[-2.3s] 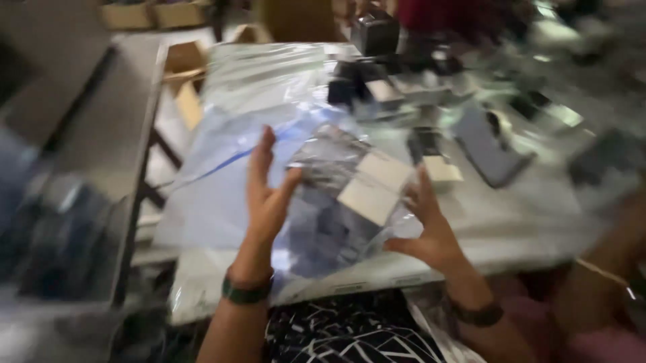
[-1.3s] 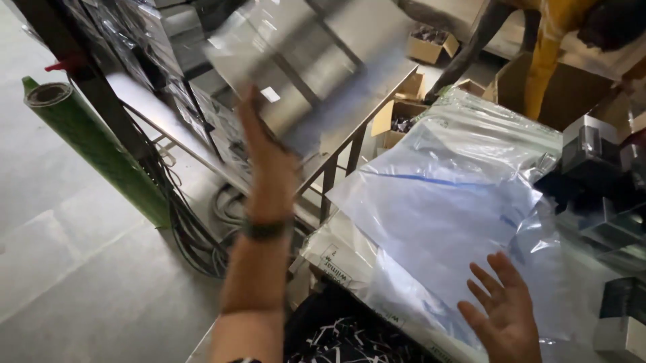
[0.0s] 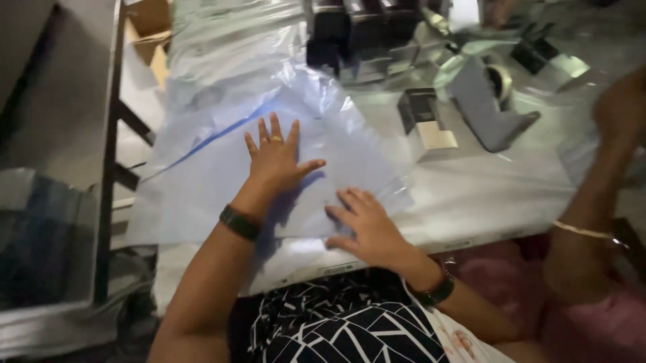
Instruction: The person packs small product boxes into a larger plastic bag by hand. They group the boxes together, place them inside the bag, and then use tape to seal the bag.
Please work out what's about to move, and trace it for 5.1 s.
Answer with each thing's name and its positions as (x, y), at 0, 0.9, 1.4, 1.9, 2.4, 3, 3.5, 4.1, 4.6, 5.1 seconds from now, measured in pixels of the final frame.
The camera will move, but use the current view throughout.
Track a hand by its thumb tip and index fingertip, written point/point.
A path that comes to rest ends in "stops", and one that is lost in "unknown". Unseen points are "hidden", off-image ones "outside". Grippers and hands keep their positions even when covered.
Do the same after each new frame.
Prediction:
clear plastic bag: (237, 182) (252, 184) (248, 184) (246, 182) (254, 183) (254, 181) (252, 183) (253, 189) (254, 182) (248, 183)
left hand: (324, 165)/(295, 119) (324, 218)/(313, 200) (321, 223)/(312, 209) (315, 200)/(314, 199) (313, 166)/(288, 174) (300, 178)/(301, 172) (306, 180)/(303, 179) (299, 186)/(299, 180) (290, 177)/(302, 181) (296, 194)/(298, 187)
right hand: (327, 244)/(329, 206) (341, 146)/(346, 125) (342, 148)/(346, 127) (344, 146)/(347, 126) (346, 134)/(351, 125) (344, 178)/(332, 176) (335, 206)/(332, 200) (331, 205)/(322, 183) (337, 206)/(341, 199) (362, 66)/(402, 10)

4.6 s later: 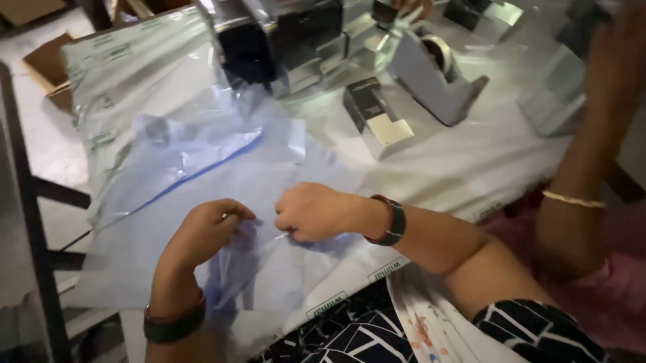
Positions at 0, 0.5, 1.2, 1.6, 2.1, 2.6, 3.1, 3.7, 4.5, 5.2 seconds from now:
clear plastic bag: (197, 237) (189, 240) (185, 230) (166, 238) (170, 230) (174, 223) (174, 227) (167, 253) (169, 269) (183, 249)
pair of black and white boxes: hidden outside outside (268, 6) (330, 219) (322, 158) (330, 151) (345, 193) (289, 239) (236, 199)
left hand: (235, 220)/(250, 218) (245, 237)/(247, 227) (245, 231)/(249, 225) (239, 231)/(247, 224) (241, 230)/(249, 222) (245, 225)/(251, 218) (242, 229)/(248, 223) (233, 248)/(227, 242) (230, 292)/(187, 233) (251, 325)/(247, 260)
right hand: (292, 236)/(294, 228) (269, 84)/(289, 14) outside (250, 11)/outside (359, 211)/(283, 242) (281, 225)/(270, 179) (320, 199)/(355, 133) (352, 234)/(362, 179) (331, 268)/(299, 214) (257, 246)/(252, 182)

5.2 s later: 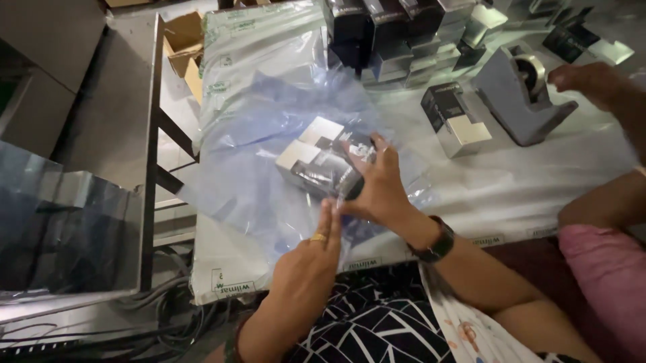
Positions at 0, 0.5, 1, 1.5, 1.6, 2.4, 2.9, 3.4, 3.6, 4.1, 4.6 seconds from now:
clear plastic bag: (283, 182) (286, 165) (275, 171) (268, 179) (264, 179) (284, 175) (285, 169) (292, 180) (290, 174) (295, 169) (300, 167)
pair of black and white boxes: (325, 159) (326, 150) (326, 150) (326, 150) (326, 150) (337, 149) (340, 154) stops
black and white box: (455, 119) (455, 119) (408, 196) (314, 201) (301, 194) (311, 195) (315, 200) stops
pair of black and white boxes: hidden hidden hidden hidden hidden hidden outside outside outside (488, 142) (481, 147)
left hand: (315, 262)/(328, 208) (317, 254)/(321, 204) (321, 245)/(311, 188) (311, 237)/(315, 186) (314, 242)/(320, 192) (323, 248)/(328, 195) (327, 254)/(330, 197) (323, 245)/(331, 215) (323, 229)/(331, 213) (337, 260)/(339, 207) (333, 260)/(333, 208)
right hand: (333, 203)/(348, 146) (432, 141)/(457, 115) (443, 220)/(442, 183) (341, 228)/(342, 193) (327, 222)/(330, 189) (327, 222)/(346, 169) (403, 127)/(411, 122) (437, 33)/outside (439, 32)/outside (465, 190)/(494, 148) (463, 196)/(493, 157)

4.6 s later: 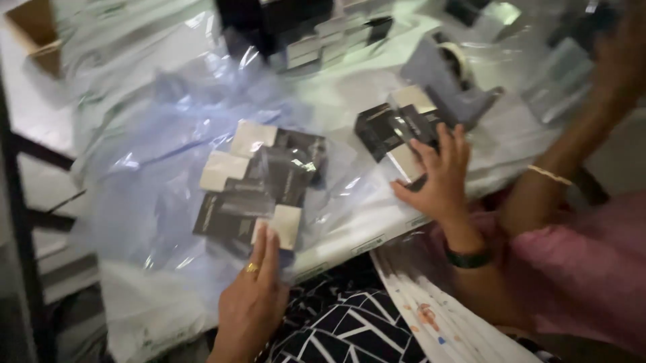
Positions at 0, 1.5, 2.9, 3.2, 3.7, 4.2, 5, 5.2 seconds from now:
clear plastic bag: (222, 192) (217, 202) (209, 196) (218, 201) (219, 202) (220, 202) (221, 226) (229, 226)
pair of black and white boxes: (404, 134) (405, 152) (394, 133) (401, 132) (398, 136) (413, 127) (404, 155) (413, 157)
left hand: (281, 282)/(270, 228) (278, 280)/(269, 227) (271, 276)/(263, 223) (274, 277)/(269, 223) (275, 221)/(280, 196) (271, 235)/(274, 217) (274, 265)/(279, 218) (273, 257)/(273, 211)
right hand: (396, 182)/(416, 141) (360, 166)/(384, 116) (387, 174)/(412, 137) (384, 167)/(397, 139) (389, 171)/(421, 129) (400, 164)/(426, 121) (401, 201)/(442, 139) (412, 195)/(437, 148)

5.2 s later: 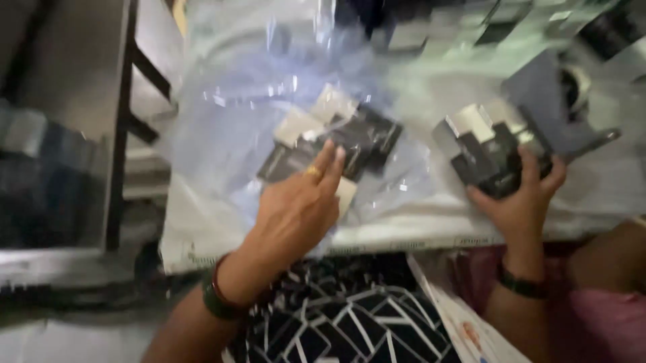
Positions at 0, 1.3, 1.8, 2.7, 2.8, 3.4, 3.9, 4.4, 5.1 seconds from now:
clear plastic bag: (293, 151) (297, 100) (299, 98) (298, 108) (302, 107) (298, 108) (269, 122) (281, 110) (268, 98)
pair of black and white boxes: (493, 149) (341, 78) (339, 85) stops
black and white box: hidden hidden outside outside outside (535, 113) (447, 171) (369, 183) (282, 129)
left hand: (324, 196)/(339, 151) (344, 153)/(374, 102) (323, 183)/(309, 144) (316, 192)/(301, 175) (313, 193)/(302, 179) (305, 201)/(299, 194) (292, 197)/(298, 164) (294, 206)/(306, 154) (300, 205)/(320, 162)
right hand: (473, 189)/(525, 148) (345, 139)/(374, 75) (457, 48)/(473, 23) outside (585, 14)/(622, 3) (519, 96)/(552, 63) (507, 166)/(511, 133) (414, 220)/(416, 153) (318, 179)/(353, 132)

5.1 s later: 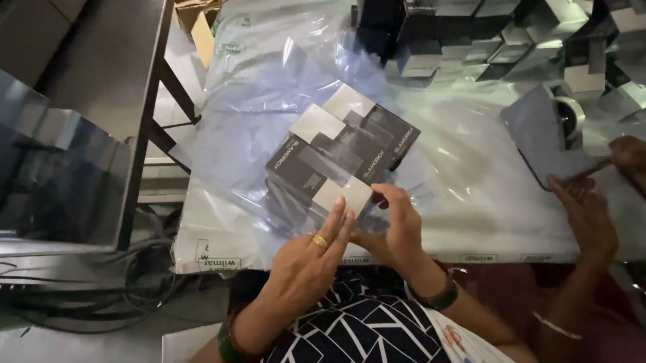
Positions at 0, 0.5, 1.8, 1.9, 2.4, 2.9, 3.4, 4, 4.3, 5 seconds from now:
clear plastic bag: (308, 156) (323, 161) (340, 145) (338, 146) (351, 148) (359, 148) (358, 149) (355, 151) (354, 152) (343, 146)
pair of black and white boxes: hidden hidden (360, 106) (360, 113) (374, 121) (376, 129) (376, 129) (376, 129) (376, 129) (364, 116)
black and white box: hidden hidden (296, 119) (295, 124) (305, 134) (306, 142) (306, 142) (306, 142) (306, 142) (296, 126)
pair of black and white boxes: (355, 133) (355, 133) (373, 150) (369, 150) (381, 160) (381, 168) (381, 168) (381, 168) (381, 168) (372, 153)
black and white box: (319, 182) (326, 185) (305, 156) (301, 162) (312, 174) (310, 181) (310, 181) (310, 181) (310, 181) (300, 162)
left hand: (327, 247)/(348, 210) (337, 266)/(338, 230) (303, 215)/(283, 172) (305, 218)/(285, 177) (237, 111)/(224, 96) (273, 123)/(251, 76) (269, 130)/(248, 70) (226, 104)/(233, 92) (235, 116)/(210, 104) (306, 199)/(287, 163)
right hand: (343, 225)/(376, 187) (420, 174)/(427, 168) (380, 186)/(389, 155) (378, 196)/(380, 171) (467, 66)/(476, 36) (475, 71)/(487, 57) (480, 77)/(493, 50) (494, 75)/(497, 72) (493, 98)/(499, 75) (379, 183)/(398, 115)

